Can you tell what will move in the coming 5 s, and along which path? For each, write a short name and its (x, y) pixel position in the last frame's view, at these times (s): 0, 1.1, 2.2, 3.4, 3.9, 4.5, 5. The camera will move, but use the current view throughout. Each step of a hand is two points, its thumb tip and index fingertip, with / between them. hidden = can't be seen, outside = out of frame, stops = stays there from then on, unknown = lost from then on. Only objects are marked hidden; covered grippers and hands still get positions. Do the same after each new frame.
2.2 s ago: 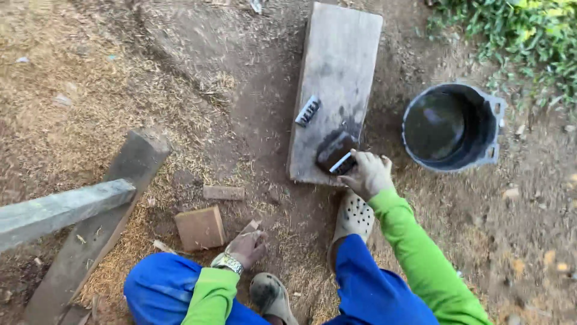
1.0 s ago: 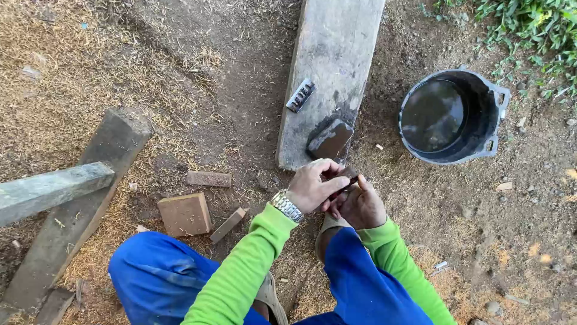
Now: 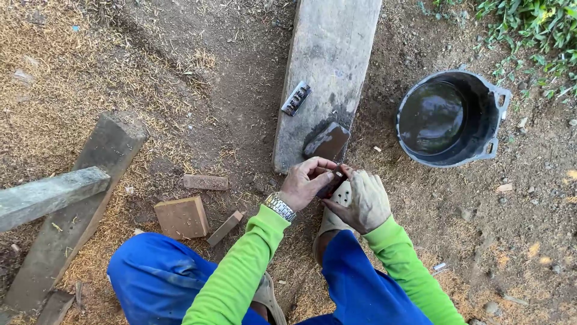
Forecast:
metal planer blade with dark holder: (332, 182) (424, 126) (324, 155) (330, 149) (305, 172) (322, 155) (361, 133)
left hand: (331, 176)/(334, 167) (259, 186)/(260, 172) (131, 254)/(120, 239) (130, 252)/(126, 239) stops
right hand: (326, 203)/(343, 166) (410, 135)/(441, 121) (314, 167)/(339, 152) (317, 157)/(343, 151) (300, 178)/(323, 166) (310, 164)/(330, 159) (346, 141)/(374, 140)

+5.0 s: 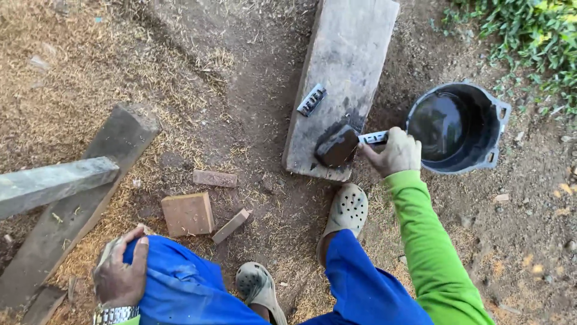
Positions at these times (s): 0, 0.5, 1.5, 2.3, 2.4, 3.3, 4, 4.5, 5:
metal planer blade with dark holder: (374, 138) (368, 140) (321, 175) (330, 166) (329, 171) (335, 165) (338, 160) (323, 175) (327, 173)
right hand: (359, 145)/(386, 145) (355, 146)/(380, 147) (315, 187)/(336, 176) (323, 179)/(347, 168) (321, 183)/(345, 171) (325, 177)/(345, 171) (328, 169)/(354, 161) (323, 177)/(346, 167) (321, 184)/(342, 174)

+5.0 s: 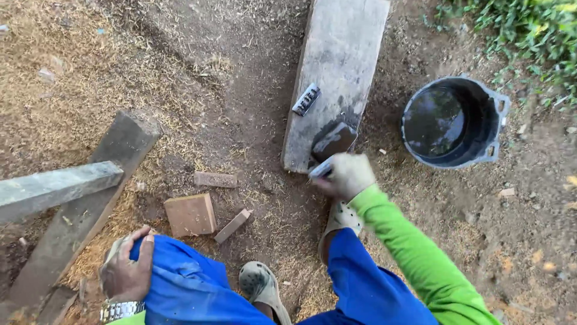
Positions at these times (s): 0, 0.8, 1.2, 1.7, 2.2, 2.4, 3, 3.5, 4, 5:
metal planer blade with dark holder: (322, 169) (391, 146) (375, 164) (370, 165) (354, 169) (352, 170) (341, 175) (336, 175) (335, 174) (328, 174)
left hand: (149, 237)/(144, 229) (149, 230)/(140, 222) (282, 175)/(284, 160) (361, 170)/(362, 143) (352, 170)/(351, 149) (345, 170)/(346, 150) (343, 164)/(348, 146) (338, 164)/(344, 146) (335, 163)/(340, 146) (328, 163)/(331, 149)
right hand: (316, 180)/(337, 169) (397, 133)/(387, 136) (402, 162)/(359, 165) (392, 161)/(350, 161) (376, 159)/(331, 163) (374, 157)/(327, 160) (362, 161)/(325, 173) (357, 161)/(321, 170) (355, 161)/(321, 174) (319, 193)/(340, 159)

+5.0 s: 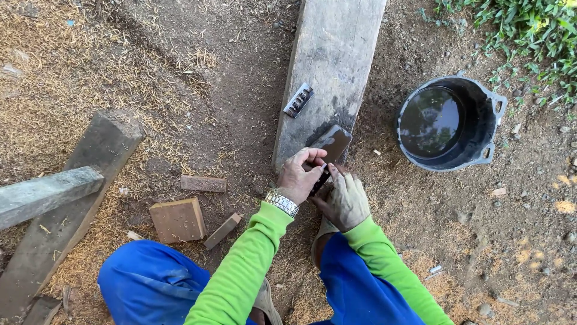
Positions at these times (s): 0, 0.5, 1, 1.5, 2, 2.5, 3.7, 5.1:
metal planer blade with dark holder: (320, 180) (339, 154) (321, 175) (317, 180) (326, 179) (410, 128) (326, 165) (343, 149)
left hand: (320, 168)/(323, 154) (288, 175)/(288, 163) (222, 209)/(222, 198) (239, 215)/(239, 204) (242, 221)/(241, 209) (241, 225)/(241, 213) (244, 224)/(244, 212) (244, 231)/(245, 221)
right hand: (311, 199)/(332, 164) (336, 173)/(355, 138) (321, 194)/(332, 156) (319, 200)/(327, 160) (323, 204)/(330, 163) (395, 149)/(423, 118) (322, 186)/(338, 148) (334, 178)/(352, 143)

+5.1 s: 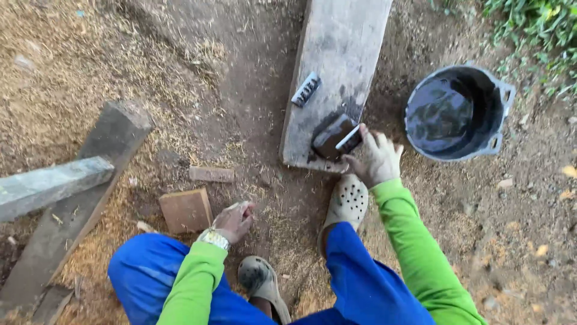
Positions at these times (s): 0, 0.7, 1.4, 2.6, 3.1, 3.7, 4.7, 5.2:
metal planer blade with dark holder: (350, 139) (353, 134) (343, 169) (344, 167) (339, 152) (373, 134) (367, 134) (377, 142)
left hand: (251, 221)/(252, 211) (253, 213)/(252, 202) (330, 176)/(326, 150) (328, 169)/(327, 170) (300, 169)/(303, 173) (275, 201)/(278, 203) (278, 200)/(279, 205) (280, 194)/(281, 190)
right hand: (341, 168)/(359, 133) (342, 162)/(362, 126) (366, 173)/(341, 171) (329, 184)/(360, 152) (328, 166)/(353, 140) (356, 140)/(384, 133) (352, 139)/(381, 135) (379, 137)/(374, 134)

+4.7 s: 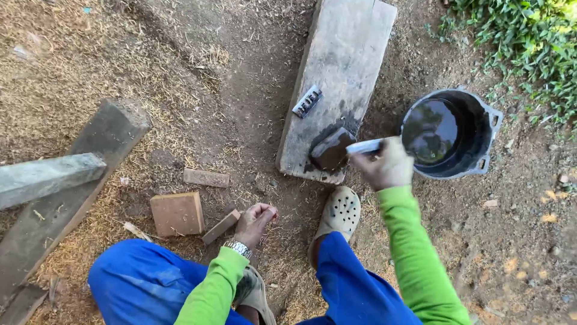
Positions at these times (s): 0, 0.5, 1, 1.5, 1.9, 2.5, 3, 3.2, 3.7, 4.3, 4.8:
metal planer blade with dark holder: (365, 147) (375, 156) (332, 203) (329, 205) (326, 207) (323, 208) (320, 210) (319, 210) (328, 200) (330, 164) (368, 139)
left hand: (273, 208)/(274, 213) (276, 202)/(277, 198) (326, 189)/(338, 177) (331, 193)/(345, 177) (334, 194)/(347, 178) (334, 192)/(344, 178) (333, 192)/(343, 178) (331, 191)/(342, 178) (334, 195)/(337, 179) (285, 181)/(285, 167) (283, 190)/(286, 179)
right hand: (351, 152)/(378, 149) (377, 151)/(372, 148) (352, 186)/(322, 197) (348, 186)/(313, 208) (347, 185)/(310, 209) (346, 187)/(309, 207) (343, 190)/(311, 219) (342, 191)/(308, 216) (350, 184)/(311, 199) (323, 178)/(345, 152) (355, 149)/(386, 132)

